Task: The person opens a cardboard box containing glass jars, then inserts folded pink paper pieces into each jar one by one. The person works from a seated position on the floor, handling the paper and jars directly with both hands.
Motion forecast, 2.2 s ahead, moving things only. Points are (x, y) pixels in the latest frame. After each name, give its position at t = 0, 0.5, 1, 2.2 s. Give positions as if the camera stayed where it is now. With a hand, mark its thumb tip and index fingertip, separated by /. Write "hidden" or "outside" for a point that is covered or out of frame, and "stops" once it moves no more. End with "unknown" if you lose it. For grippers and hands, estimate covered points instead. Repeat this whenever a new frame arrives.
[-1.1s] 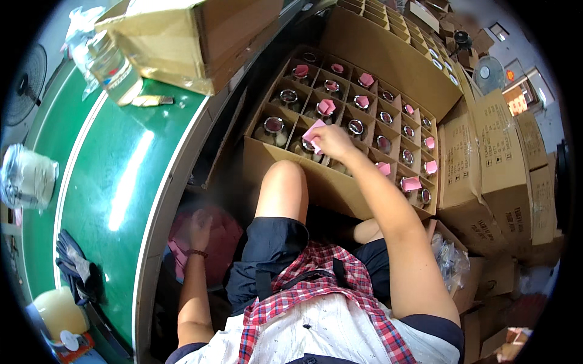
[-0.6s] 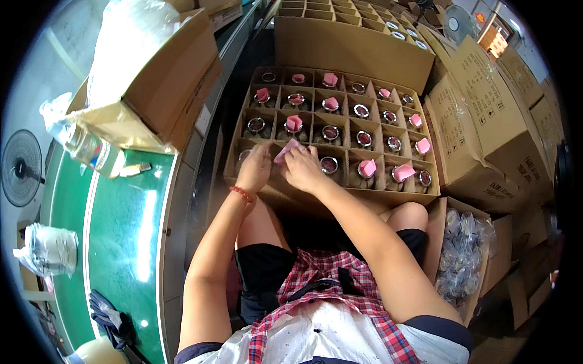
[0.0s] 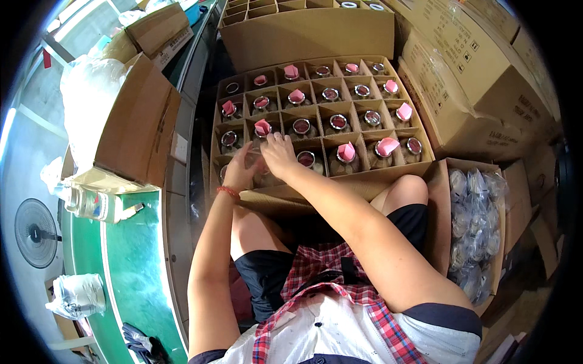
left hand: (257, 164)/(253, 145) (271, 182)/(265, 176) (276, 176)/(269, 168) (253, 102)/(225, 97)
right hand: (269, 154)/(269, 149) (278, 176)/(271, 162) (368, 159)/(378, 140) (302, 74)/(307, 57)

